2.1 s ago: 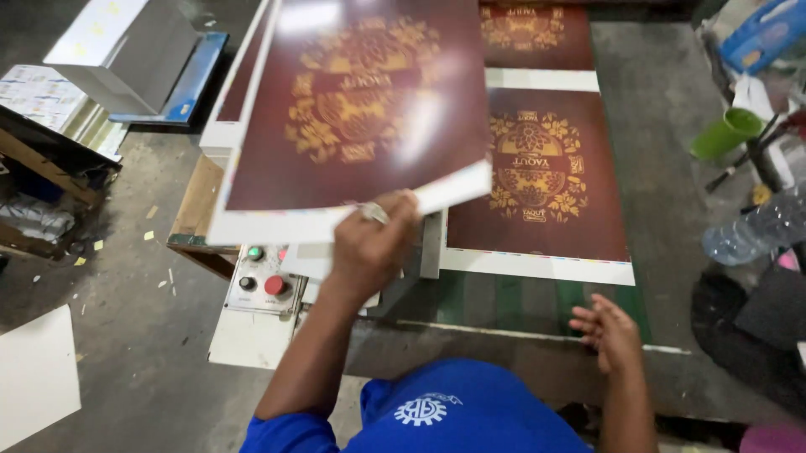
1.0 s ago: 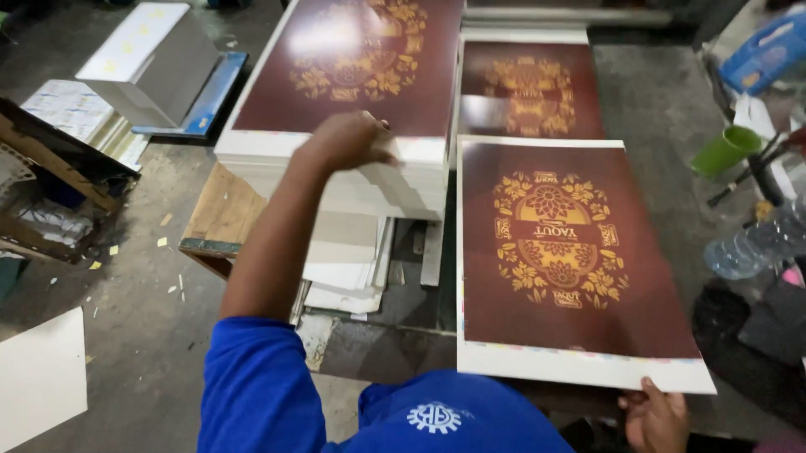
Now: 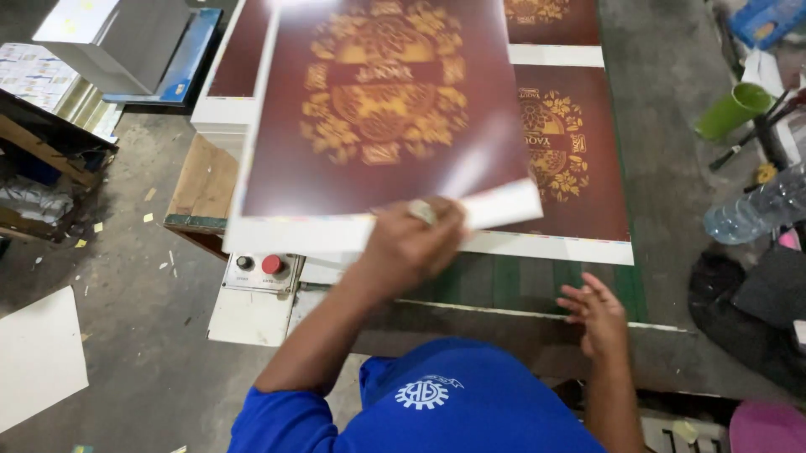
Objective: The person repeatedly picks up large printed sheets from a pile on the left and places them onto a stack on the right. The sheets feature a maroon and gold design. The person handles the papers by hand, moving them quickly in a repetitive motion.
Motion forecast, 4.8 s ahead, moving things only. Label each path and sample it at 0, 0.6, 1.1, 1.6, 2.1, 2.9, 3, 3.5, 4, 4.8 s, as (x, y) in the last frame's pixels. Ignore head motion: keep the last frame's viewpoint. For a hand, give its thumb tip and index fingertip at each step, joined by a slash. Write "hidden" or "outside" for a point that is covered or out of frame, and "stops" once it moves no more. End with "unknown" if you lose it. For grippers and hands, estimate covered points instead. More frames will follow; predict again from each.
maroon and gold printed sheet: (383, 91) (522, 142) (550, 209) (548, 194) (547, 43) (547, 43) (547, 43) (547, 43) (547, 43) hidden
maroon and gold printed sheet: (237, 57) (237, 57) (341, 43) (364, 67) (426, 96) (549, 167) (550, 186) (549, 209) (544, 168) (554, 38)
maroon and gold printed sheet: hidden hidden hidden (265, 62) (265, 62) (265, 62) (265, 62) (336, 23) (414, 44) (525, 72)
left hand: (463, 228)/(459, 215) (442, 187)/(450, 172) (378, 121)/(367, 104) (398, 119)/(390, 121) (486, 225)/(476, 208) (398, 144)/(392, 95) (386, 147)/(379, 90) (354, 60)/(348, 70) (433, 162)/(422, 165) (488, 262)/(485, 227)
right hand: (588, 285)/(587, 274) (610, 297)/(617, 288) (630, 337)/(637, 328) (614, 318)/(622, 310) (591, 287)/(596, 273) (622, 321)/(623, 310) (625, 332)/(627, 323) (624, 334)/(628, 327) (610, 280)/(608, 275) (579, 267)/(579, 252)

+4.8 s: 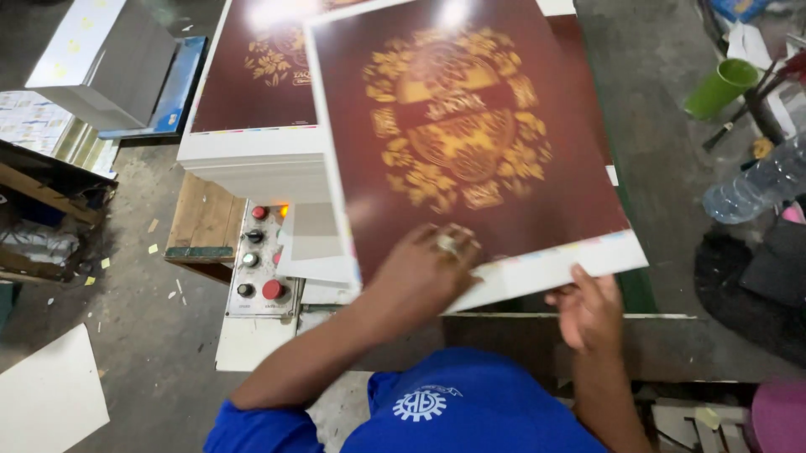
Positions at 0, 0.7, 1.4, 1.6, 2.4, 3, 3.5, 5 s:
maroon and gold printed sheet: (456, 123) (551, 215) (541, 179) (510, 50) (510, 50) (510, 50) (510, 50) hidden
maroon and gold printed sheet: (264, 63) (314, 34) (349, 109) (348, 136) (508, 173) (544, 214) (524, 167) (536, 53)
maroon and gold printed sheet: hidden hidden (209, 101) (209, 101) (209, 101) (314, 66) (323, 96) (550, 207)
maroon and gold printed sheet: hidden hidden hidden hidden hidden hidden (193, 98) (298, 51)
left hand: (477, 276)/(471, 241) (357, 136)/(353, 126) (396, 206)/(394, 197) (418, 253)/(418, 239) (384, 180)/(379, 156) (344, 120)/(335, 107) (369, 170)/(362, 168) (326, 77)/(329, 79)
right hand: (575, 268)/(575, 252) (641, 333)/(646, 323) (607, 259)/(605, 253) (583, 270)/(592, 259) (615, 306)/(620, 292) (633, 326)/(641, 316) (605, 262)/(609, 254) (628, 319)/(635, 310)

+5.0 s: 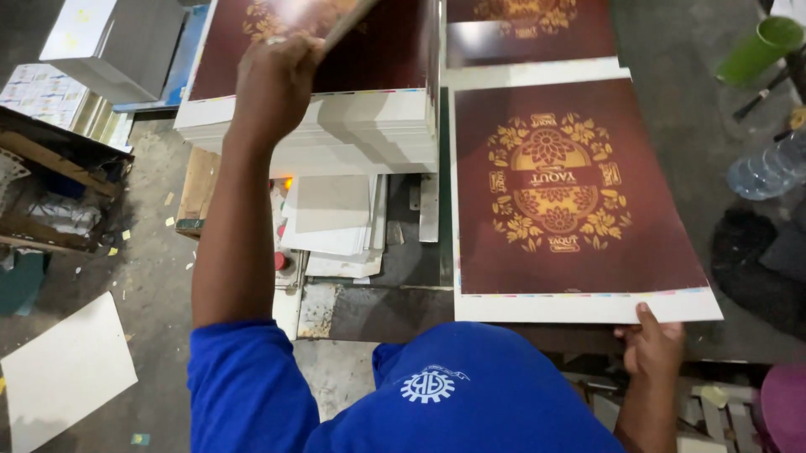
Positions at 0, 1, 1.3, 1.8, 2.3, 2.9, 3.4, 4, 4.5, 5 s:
maroon and gold printed sheet: (558, 189) (479, 20) (479, 20) (479, 20) (479, 20) hidden hidden hidden hidden hidden
maroon and gold printed sheet: (290, 25) (405, 166) (485, 156) (553, 197) (547, 195) (510, 23) stops
maroon and gold printed sheet: (384, 57) (384, 57) (384, 57) (306, 23) (331, 71) (397, 147) (500, 160) (545, 206) (542, 176) (483, 45)
maroon and gold printed sheet: hidden hidden hidden hidden (216, 92) (216, 92) (216, 92) (216, 92) (315, 42) (269, 21)
left hand: (323, 53)/(327, 55) (513, 306)/(503, 282) (403, 156)/(395, 148) (355, 124)/(350, 100) (363, 140)/(360, 131) (492, 281)/(489, 262) (405, 197)/(399, 181) (373, 142)/(342, 97) (347, 85)/(333, 104) (320, 61)/(317, 74)
right hand: (639, 303)/(647, 295) (545, 271)/(530, 259) (608, 287)/(610, 275) (644, 315)/(650, 306) (625, 305)/(631, 296) (543, 290)/(537, 261) (615, 303)/(618, 289) (644, 331)/(648, 319) (621, 291)/(626, 279) (608, 290)/(608, 274)

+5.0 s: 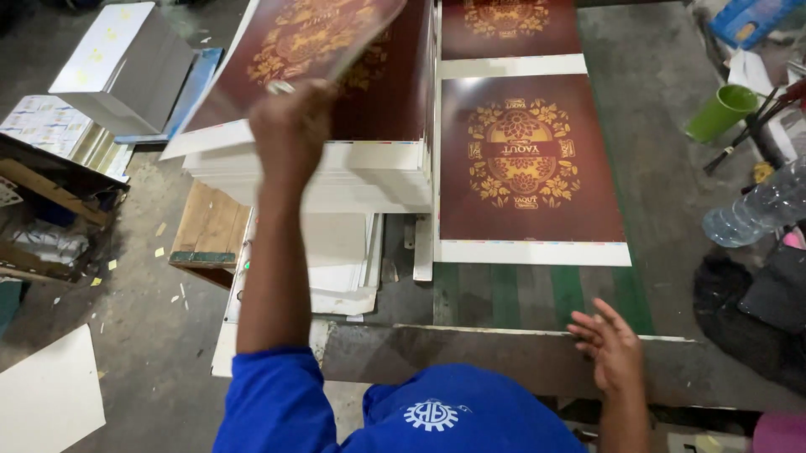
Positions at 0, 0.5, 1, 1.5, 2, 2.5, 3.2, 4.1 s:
maroon and gold printed sheet: (309, 50) (426, 145) (549, 196) (547, 229) (523, 169) (488, 45) stops
maroon and gold printed sheet: (384, 94) (384, 94) (384, 94) (324, 91) (316, 82) (411, 146) (544, 220) (500, 56)
maroon and gold printed sheet: hidden hidden hidden hidden (415, 115) (415, 115) (415, 115) (324, 70)
left hand: (336, 89)/(333, 100) (520, 314)/(515, 264) (396, 175)/(366, 126) (364, 157)/(351, 166) (357, 159)/(347, 161) (525, 304)/(523, 266) (384, 169)/(360, 129) (380, 153)/(379, 146)
right hand: (598, 314)/(598, 299) (560, 267)/(552, 252) (642, 336)/(645, 325) (638, 344)/(642, 336) (608, 262)/(603, 259) (544, 283)/(522, 269) (643, 351)/(653, 335) (592, 303)/(588, 292)

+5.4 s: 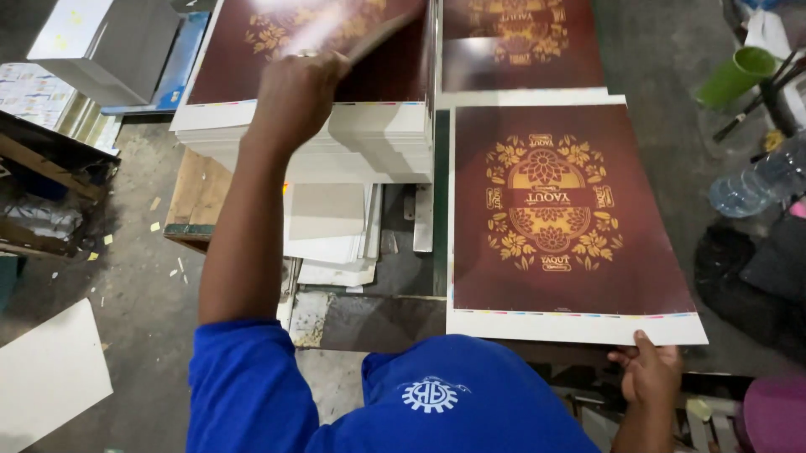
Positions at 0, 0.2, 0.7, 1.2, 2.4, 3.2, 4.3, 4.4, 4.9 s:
maroon and gold printed sheet: (552, 208) (542, 195) (541, 82) (541, 82) (541, 82) hidden hidden hidden hidden
maroon and gold printed sheet: (302, 25) (316, 36) (329, 63) (454, 142) (538, 197) (533, 54) stops
maroon and gold printed sheet: (390, 73) (390, 73) (390, 73) (390, 73) (316, 72) (447, 104) (556, 210) (552, 206) (532, 152)
maroon and gold printed sheet: hidden hidden hidden hidden (411, 94) (411, 94) (315, 59) (335, 78) (336, 100)
left hand: (340, 73)/(343, 79) (356, 124)/(359, 123) (406, 169)/(407, 151) (505, 295)/(496, 238) (338, 115)/(331, 123) (517, 293)/(522, 265) (344, 109)/(335, 112) (361, 151)/(351, 157) (390, 203)/(383, 197)
right hand: (638, 329)/(646, 320) (627, 321)/(634, 311) (592, 278)/(586, 271) (589, 282)/(589, 265) (623, 314)/(629, 302) (552, 250)/(545, 243) (632, 329)/(638, 321) (626, 326)/(631, 317) (603, 261)/(597, 258)

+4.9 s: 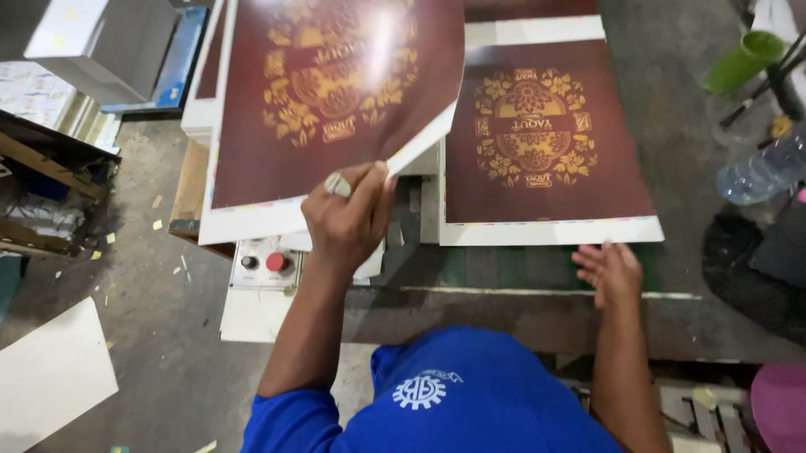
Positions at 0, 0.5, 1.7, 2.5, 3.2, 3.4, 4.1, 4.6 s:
maroon and gold printed sheet: (535, 132) (605, 98) hidden hidden hidden hidden hidden hidden
maroon and gold printed sheet: (340, 69) (463, 77) (562, 170) (544, 38) (544, 38) (544, 38) (544, 38) hidden
maroon and gold printed sheet: (205, 63) (205, 63) (386, 40) (526, 80) (579, 180) (575, 190) (546, 147) (546, 147)
maroon and gold printed sheet: hidden hidden (309, 25) (309, 25) (342, 17) (344, 21) (414, 81) (460, 93)
left hand: (394, 175)/(387, 169) (529, 265)/(519, 223) (378, 121)/(375, 116) (549, 270)/(537, 247) (375, 116)/(365, 92) (358, 70)/(358, 70) (421, 170)/(415, 167) (522, 280)/(522, 236)
right hand: (607, 242)/(600, 239) (565, 239)/(556, 228) (639, 295)/(646, 284) (554, 251)/(544, 231) (650, 309)/(658, 296) (647, 314)/(655, 306) (619, 263)/(613, 260) (556, 248)/(542, 239)

